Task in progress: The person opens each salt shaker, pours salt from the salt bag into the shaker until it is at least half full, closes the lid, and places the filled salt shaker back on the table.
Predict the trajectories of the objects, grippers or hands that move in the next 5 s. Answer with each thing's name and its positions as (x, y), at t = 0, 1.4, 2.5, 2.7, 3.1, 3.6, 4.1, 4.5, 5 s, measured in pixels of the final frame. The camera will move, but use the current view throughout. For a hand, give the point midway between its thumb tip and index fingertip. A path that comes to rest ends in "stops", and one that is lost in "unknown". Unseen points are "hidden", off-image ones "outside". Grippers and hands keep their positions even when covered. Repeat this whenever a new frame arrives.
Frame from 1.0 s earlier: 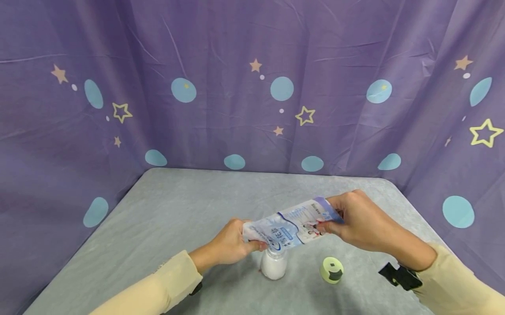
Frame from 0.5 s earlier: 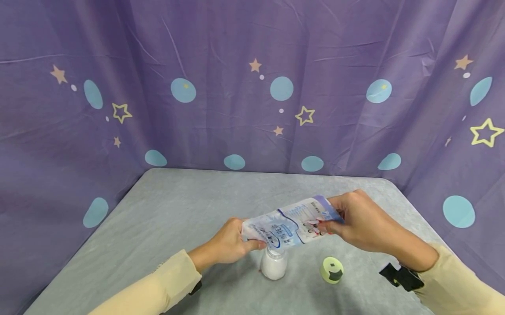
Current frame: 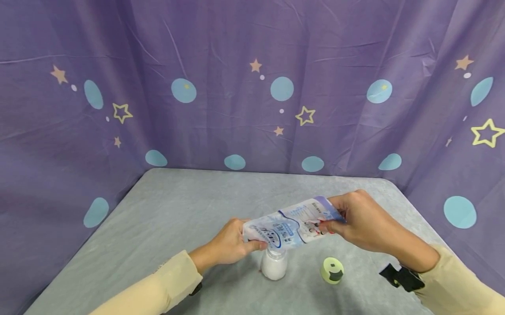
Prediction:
blue and white salt bag: (293, 223) (293, 226) (294, 224) (297, 223) (300, 223) (303, 224) (305, 223) stops
left hand: (263, 241) (261, 242) (262, 241) (263, 242) (263, 239) (263, 238) (261, 235) (261, 231) (262, 227)
right hand: (311, 225) (310, 230) (313, 230) (316, 229) (320, 230) (322, 233) (324, 236) (323, 235) (325, 228)

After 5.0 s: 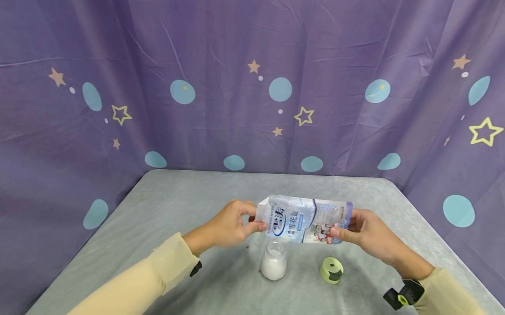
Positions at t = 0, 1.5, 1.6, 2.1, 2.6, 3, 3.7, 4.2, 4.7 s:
blue and white salt bag: (305, 220) (302, 212) (301, 211) (296, 209) (292, 208) (291, 211) stops
left hand: (261, 228) (263, 205) (264, 203) (270, 195) (276, 190) (281, 189) (286, 193) stops
right hand: (324, 228) (316, 227) (314, 227) (306, 230) (299, 229) (298, 233) (300, 235) (297, 232) (295, 227)

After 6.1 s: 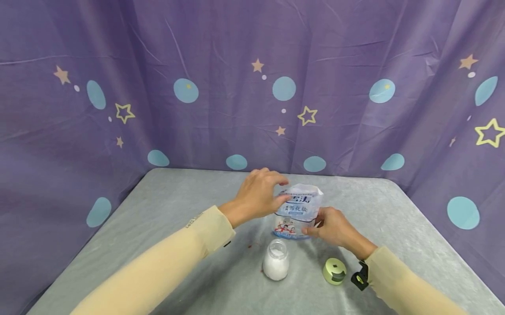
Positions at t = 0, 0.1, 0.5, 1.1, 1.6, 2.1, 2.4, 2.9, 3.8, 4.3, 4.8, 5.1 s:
left hand: (284, 191) (283, 190) (273, 191) (260, 204) (257, 219) (255, 227) (254, 231) (253, 236) (252, 244) (252, 245) (253, 248) (254, 249)
right hand: (298, 226) (299, 227) (305, 227) (311, 227) (314, 230) (317, 236) (319, 242) (324, 252) (328, 271) (325, 271) (324, 268) (322, 262)

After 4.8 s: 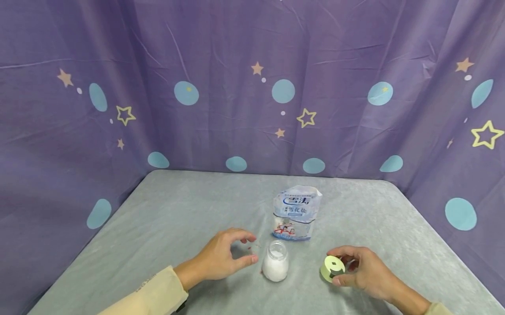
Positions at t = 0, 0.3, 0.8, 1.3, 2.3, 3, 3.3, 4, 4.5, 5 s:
light green shaker lid: (332, 270) (329, 265) (322, 256) (315, 251) (298, 244) (285, 244) (284, 245) stops
left hand: (252, 249) (254, 250) (258, 258) (266, 263) (275, 266) stops
right hand: (323, 268) (321, 263) (314, 255) (307, 250) (290, 243) (275, 243) (273, 244) (269, 245) stops

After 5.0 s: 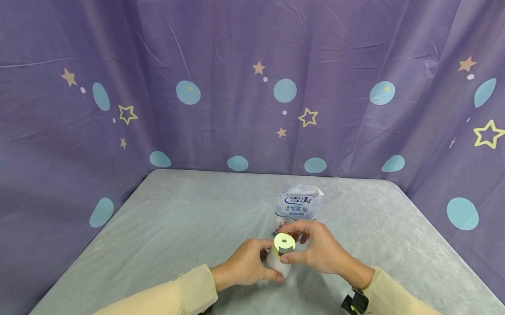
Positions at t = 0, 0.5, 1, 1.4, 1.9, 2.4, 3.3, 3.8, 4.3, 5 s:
light green shaker lid: (283, 246) (290, 246) (293, 247) stops
right hand: (273, 247) (280, 247) (284, 249) (286, 251) (287, 253) (284, 248) (284, 250) (287, 254) (285, 245) (285, 249)

